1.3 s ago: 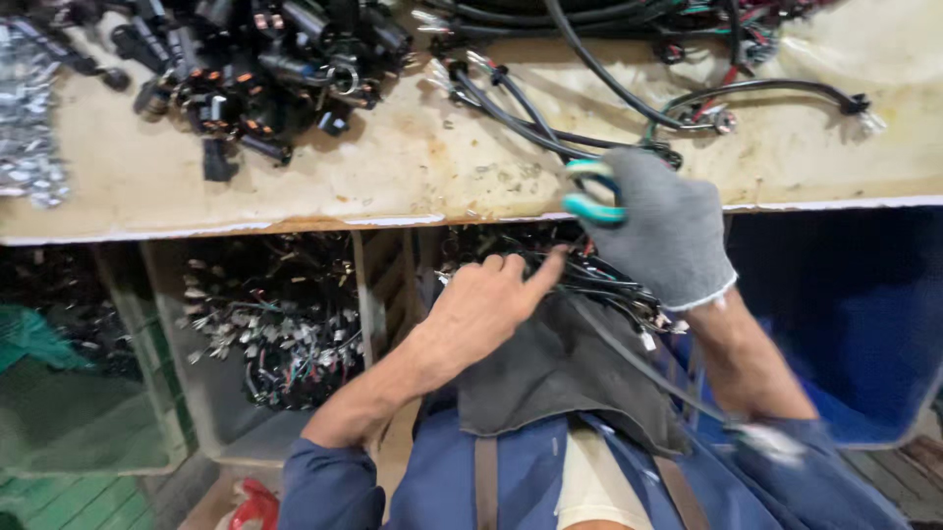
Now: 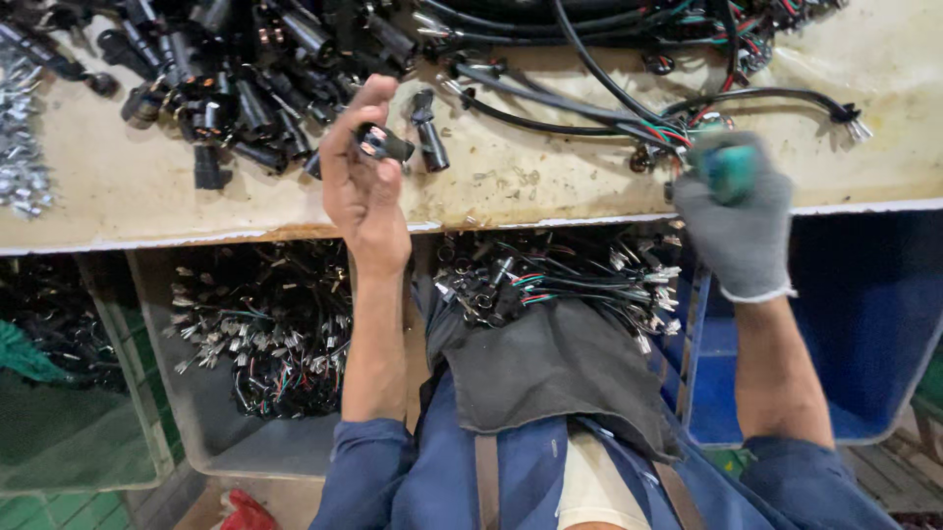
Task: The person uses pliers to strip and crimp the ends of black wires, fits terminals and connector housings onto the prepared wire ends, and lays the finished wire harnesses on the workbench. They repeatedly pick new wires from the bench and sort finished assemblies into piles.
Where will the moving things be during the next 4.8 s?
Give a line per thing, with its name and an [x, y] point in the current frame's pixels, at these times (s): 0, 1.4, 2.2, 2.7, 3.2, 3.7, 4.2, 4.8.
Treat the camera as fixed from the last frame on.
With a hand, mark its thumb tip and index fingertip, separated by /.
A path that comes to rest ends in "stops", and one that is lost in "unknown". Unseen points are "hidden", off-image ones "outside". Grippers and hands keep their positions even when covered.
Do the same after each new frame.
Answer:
teal-handled pliers: [725, 169] [801, 281] [654, 152] [638, 173] [650, 167] [733, 248] [713, 165] [668, 143]
black wire harness: [567, 103] [534, 157] [580, 293] hidden hidden hidden hidden hidden
black wire harness: hidden [554, 75] [554, 75] [538, 104] [538, 97] [471, 157] [569, 160] hidden
black cylindrical switch housing: [380, 143] [532, 276] hidden hidden hidden hidden hidden hidden
black cylindrical switch housing: [430, 143] [430, 143] [430, 143] [439, 147] [536, 243] [528, 257] hidden hidden
left hand: [393, 161]/[371, 112] [548, 288]/[548, 252] [504, 281]/[515, 244] [427, 172]/[422, 143] [536, 248]/[552, 222] [543, 259]/[547, 229] [549, 286]/[576, 231] [359, 63]/[330, 15]
right hand: [683, 171]/[692, 160] [641, 270]/[649, 262] [645, 154]/[667, 121] [633, 160]/[648, 135] [605, 186]/[618, 139] [611, 245]/[616, 223] [638, 165]/[660, 142] [663, 147]/[678, 123]

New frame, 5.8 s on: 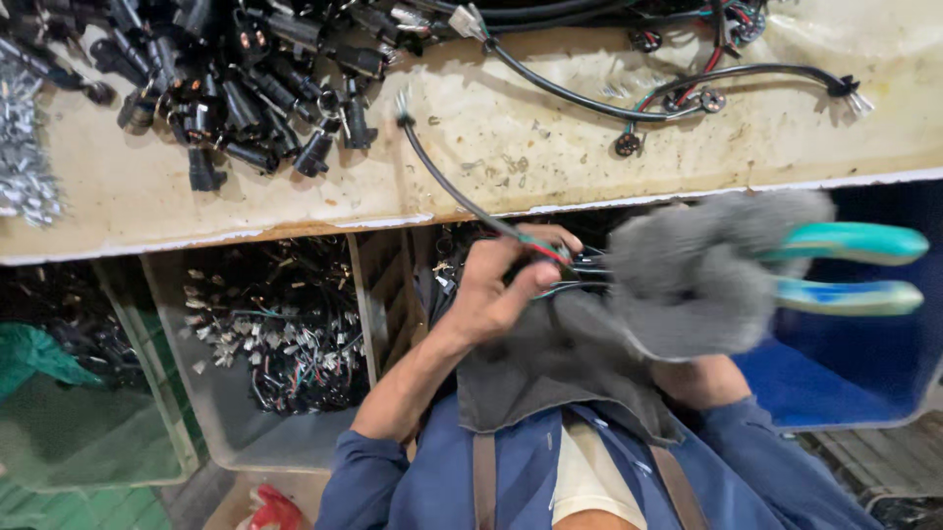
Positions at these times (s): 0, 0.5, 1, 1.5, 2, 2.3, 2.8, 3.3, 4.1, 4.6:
teal-handled pliers: [825, 269] [683, 117] [686, 146] [706, 150] [629, 171] [648, 158] [684, 317] [784, 264] [670, 153] [649, 150]
black wire harness: [449, 188] [585, 274] hidden hidden hidden hidden hidden hidden hidden hidden
black wire harness: [560, 91] [560, 91] [560, 91] [560, 91] [546, 112] [549, 101] [506, 182] [473, 195] [590, 302] [590, 302]
black wire harness: [751, 69] [751, 69] [751, 69] [751, 69] [751, 69] [751, 69] [751, 69] [751, 69] [785, 78] [749, 90]
black cylindrical switch housing: hidden hidden hidden [487, 245] [556, 243] [521, 257] [543, 256] [540, 275] [507, 318] hidden
black cylindrical switch housing: [357, 125] [357, 125] [357, 125] [357, 125] [357, 125] [357, 125] [357, 125] [357, 125] [357, 125] [468, 212]
left hand: [551, 267]/[559, 246] [516, 279]/[543, 224] [365, 64]/[372, 40] [492, 218]/[505, 226] [554, 261]/[560, 230] [536, 255]/[539, 258] [553, 256]/[574, 237] [559, 279]/[556, 239] [389, 155]/[346, 120] [478, 236]/[483, 185]
right hand: [671, 263]/[674, 262] [696, 119]/[704, 87] [691, 157]/[695, 115] [715, 151]/[718, 129] [638, 172]/[658, 147] [642, 166]/[667, 140] [590, 293]/[598, 276] [670, 258]/[664, 287] [667, 147]/[671, 135] [630, 154]/[639, 132]

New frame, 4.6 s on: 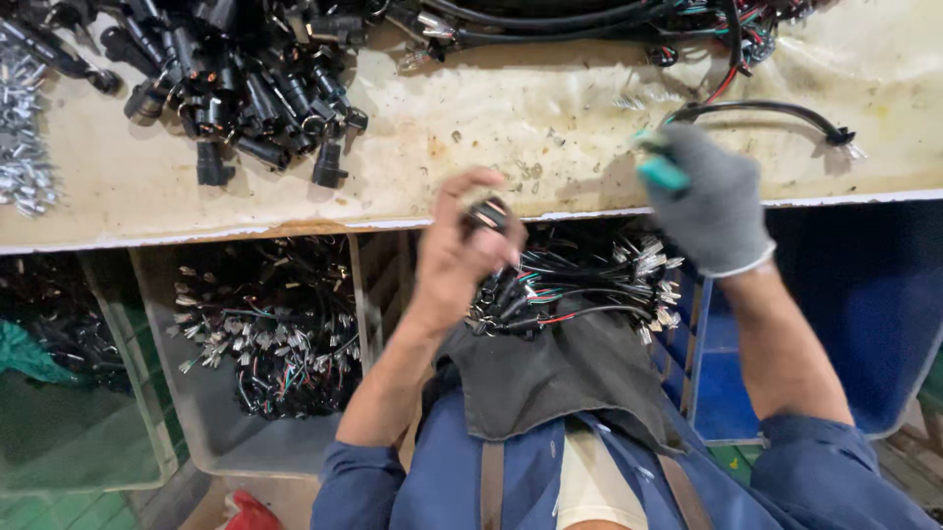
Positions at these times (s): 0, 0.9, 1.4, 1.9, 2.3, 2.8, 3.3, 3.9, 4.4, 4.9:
teal-handled pliers: [660, 162] [740, 215] [676, 115] [660, 118] [669, 254] [647, 235] [726, 138] [563, 51] [683, 60] [737, 58]
black wire harness: [766, 107] [614, 174] [611, 309] [595, 305] hidden hidden hidden hidden hidden hidden
black wire harness: hidden hidden hidden [681, 10] [555, 100] [470, 119] [564, 190] [597, 304] hidden hidden
bundle of black wires: [589, 19] [589, 19] [589, 19] [589, 19] [589, 19] [589, 19] [589, 19] [539, 2] [572, 58] [576, 50]
black cylindrical switch housing: [486, 216] [548, 279] hidden hidden hidden hidden hidden hidden hidden hidden
black cylindrical switch housing: [329, 162] [329, 162] [329, 162] [321, 159] [466, 242] [502, 270] hidden hidden hidden hidden
left hand: [491, 241]/[497, 190] [572, 280]/[575, 246] [523, 339]/[542, 319] [335, 164]/[302, 156] [470, 244]/[487, 214] [522, 266]/[525, 241] [561, 312]/[594, 262] [277, 119]/[176, 61] [375, 130]/[337, 78] [368, 141]/[356, 94]
right hand: [641, 166]/[651, 144] [667, 248]/[672, 252] [687, 121]/[700, 106] [658, 128]/[671, 106] [592, 247]/[600, 243] [582, 253]/[586, 244] [649, 147]/[651, 138] [572, 43]/[604, 10] [677, 54]/[699, 0] [736, 64]/[733, 17]

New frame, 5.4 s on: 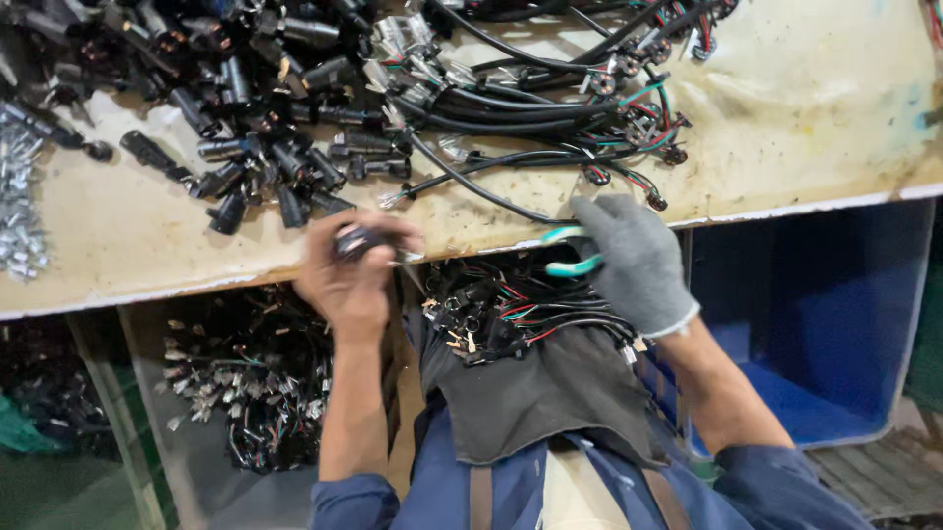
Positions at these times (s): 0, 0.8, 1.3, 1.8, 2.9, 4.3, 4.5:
teal-handled pliers: [572, 250] [600, 230] [730, 276] [776, 204] [692, 195] [733, 221] [713, 203]
black wire harness: [471, 188] [471, 175] [464, 208] [646, 370] hidden hidden hidden
black wire harness: [494, 163] [494, 163] [494, 163] [494, 163] [525, 176] [483, 230] [488, 232]
black cylindrical switch housing: [361, 243] [511, 276] [523, 305] hidden hidden hidden hidden
black cylindrical switch housing: [380, 168] [380, 168] [380, 168] [380, 168] [380, 168] [555, 314] [561, 313]
left hand: [388, 245]/[367, 214] [518, 280]/[530, 256] [534, 307]/[540, 278] [509, 337]/[537, 281] [384, 192]/[389, 158] [568, 327]/[567, 293] [571, 330]/[573, 267]
right hand: [584, 238]/[574, 202] [555, 232]/[562, 216] [638, 275]/[632, 300] [752, 170]/[742, 162] [698, 192]/[715, 184] [626, 260]/[623, 252] [606, 227]/[607, 221]

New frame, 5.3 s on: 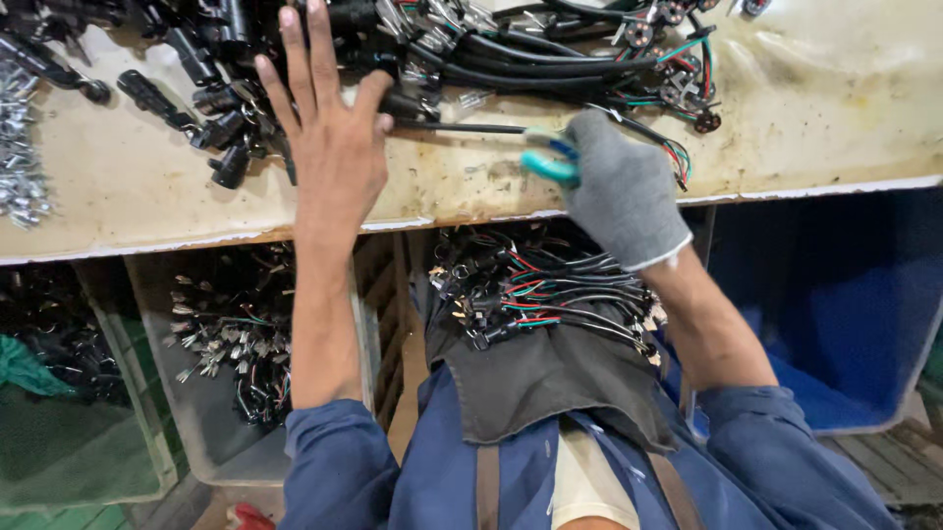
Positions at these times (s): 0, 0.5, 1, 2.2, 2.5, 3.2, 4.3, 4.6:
teal-handled pliers: [553, 158] [569, 312] [591, 294] [750, 139] [709, 151] [562, 209] [751, 231] [761, 211]
black wire harness: [479, 128] [469, 168] [423, 203] [456, 235] [463, 233] [582, 324] hidden hidden
black wire harness: hidden hidden hidden hidden hidden [471, 146] [452, 162] [474, 168]
black cylindrical switch housing: [405, 106] [520, 251] [512, 263] [534, 273] [543, 277] hidden hidden hidden
black cylindrical switch housing: hidden hidden hidden hidden hidden hidden [521, 265] [538, 280]
left hand: [381, 116]/[381, 93] [529, 261]/[540, 231] [528, 266]/[531, 239] [541, 292]/[534, 215] [566, 294]/[549, 207] [333, 68]/[349, 35] [548, 271]/[550, 240] [563, 293]/[549, 226]
right hand: [565, 167]/[578, 136] [570, 286]/[569, 269] [564, 273]/[574, 233] [626, 196]/[628, 184] [605, 195]/[609, 180] [559, 207]/[573, 186] [610, 234]/[616, 217] [603, 230]/[607, 199]

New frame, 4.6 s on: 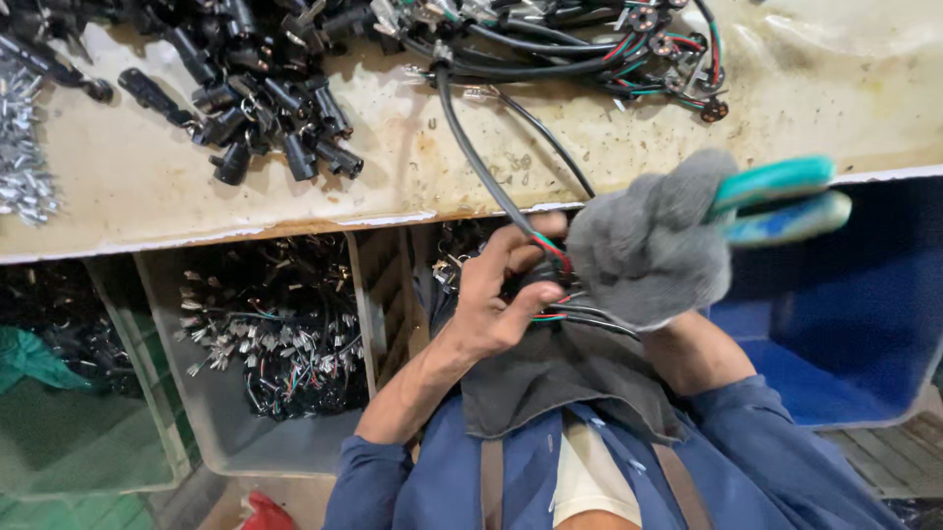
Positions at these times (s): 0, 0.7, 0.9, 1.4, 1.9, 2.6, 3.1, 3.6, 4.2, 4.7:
teal-handled pliers: [769, 203] [523, 125] [651, 164] [624, 171] [612, 142] [804, 227] [609, 96] [598, 82] [584, 161] [589, 176]
black wire harness: [474, 162] [595, 322] hidden hidden hidden hidden hidden hidden hidden hidden
black wire harness: [548, 140] [500, 84] [532, 99] [535, 100] [508, 117] [431, 223] [657, 352] [584, 323] hidden hidden
black wire harness: hidden hidden hidden hidden hidden hidden hidden hidden [503, 86] [508, 108]
black cylindrical switch housing: hidden hidden hidden [524, 213] [508, 216] [535, 255] hidden hidden hidden hidden
left hand: [566, 288]/[551, 220] [344, 33]/outside [334, 40]/[335, 7] [532, 226]/[539, 203] [502, 223]/[516, 199] [547, 261]/[545, 230] [518, 308]/[545, 249] [351, 158]/[377, 113] [416, 35]/[376, 16] [466, 185]/[457, 134]
right hand: [606, 224]/[610, 192] [535, 136]/[531, 90] [638, 121]/[642, 105] [624, 161]/[642, 153] [615, 136]/[625, 102] [638, 229]/[645, 207] [636, 60]/[619, 44] [631, 50]/[605, 17] [605, 143]/[608, 114] [600, 182]/[606, 155]

